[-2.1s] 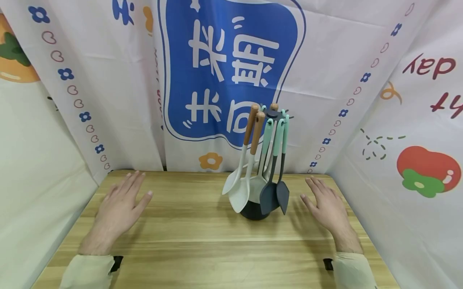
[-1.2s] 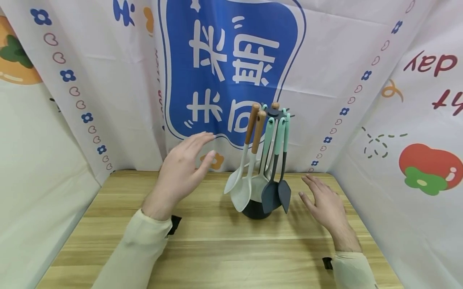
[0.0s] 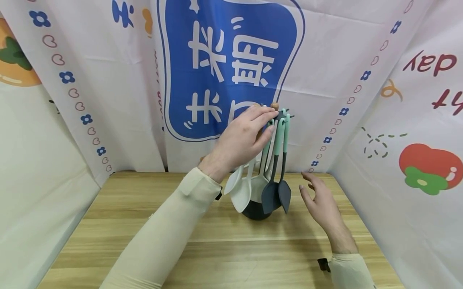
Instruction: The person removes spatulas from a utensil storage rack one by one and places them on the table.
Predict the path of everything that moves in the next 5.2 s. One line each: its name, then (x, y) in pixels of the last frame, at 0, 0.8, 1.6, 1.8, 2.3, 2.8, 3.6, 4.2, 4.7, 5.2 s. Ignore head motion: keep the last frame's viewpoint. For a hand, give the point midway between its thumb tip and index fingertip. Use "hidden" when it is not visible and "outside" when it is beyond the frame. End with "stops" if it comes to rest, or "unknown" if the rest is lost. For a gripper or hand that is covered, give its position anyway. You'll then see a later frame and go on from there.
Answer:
dark gray spatula with mint handle: (284, 166) (283, 167) (290, 165) (296, 164) (307, 164) (313, 171) (325, 186) (329, 197) (333, 203) (337, 209)
right hand: (294, 178) (278, 169) (283, 168) (289, 167) (299, 166) (307, 171) (318, 184) (324, 193) (327, 202) (331, 208)

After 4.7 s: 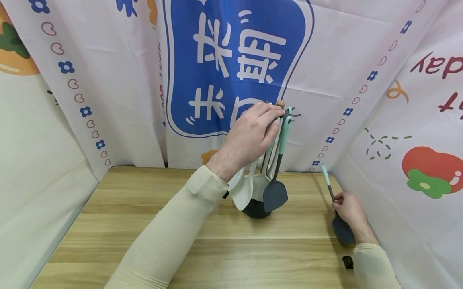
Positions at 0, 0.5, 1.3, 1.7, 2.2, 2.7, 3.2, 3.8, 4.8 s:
right hand: (328, 202) (331, 208) (331, 209) (331, 199) (321, 182) (312, 173) (301, 169) (284, 167) (271, 163)

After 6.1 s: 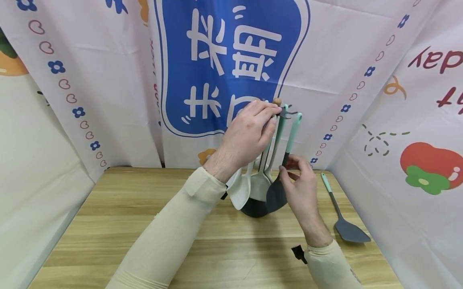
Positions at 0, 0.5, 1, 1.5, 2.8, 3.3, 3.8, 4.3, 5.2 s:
dark gray spatula with mint handle: (284, 164) (294, 166) (299, 173) (303, 179) (312, 199) (314, 203) (314, 204) stops
right hand: (277, 162) (286, 165) (292, 168) (296, 174) (305, 190) (306, 193) stops

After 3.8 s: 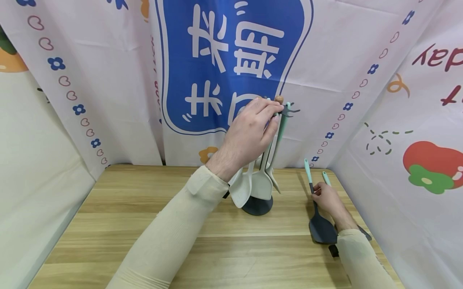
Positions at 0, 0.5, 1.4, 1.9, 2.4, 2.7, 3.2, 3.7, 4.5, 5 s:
right hand: (306, 193) (304, 195) (305, 194) (302, 183) (296, 172) (293, 167) (286, 159) (277, 153) (269, 155) (271, 155)

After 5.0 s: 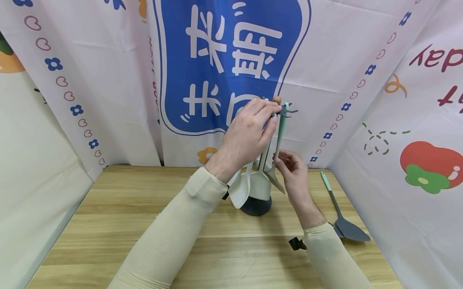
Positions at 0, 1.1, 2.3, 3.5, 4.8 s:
light gray spatula with mint handle: (277, 151) (284, 150) (293, 150) (301, 148) (303, 166)
right hand: (270, 155) (278, 153) (287, 151) (293, 150) (296, 164)

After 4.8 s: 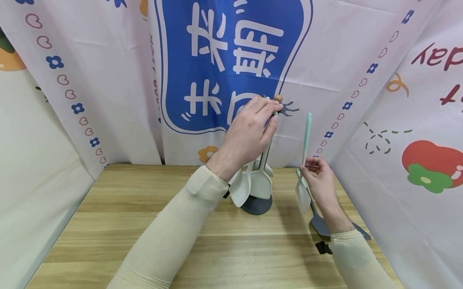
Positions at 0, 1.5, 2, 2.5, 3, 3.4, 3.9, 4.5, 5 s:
light gray spatula with mint handle: (304, 165) (291, 191) (289, 198) (288, 202) (288, 206) stops
right hand: (296, 163) (283, 186) (281, 192) (280, 194) (280, 197) (282, 192) (282, 179) (283, 166) (291, 152)

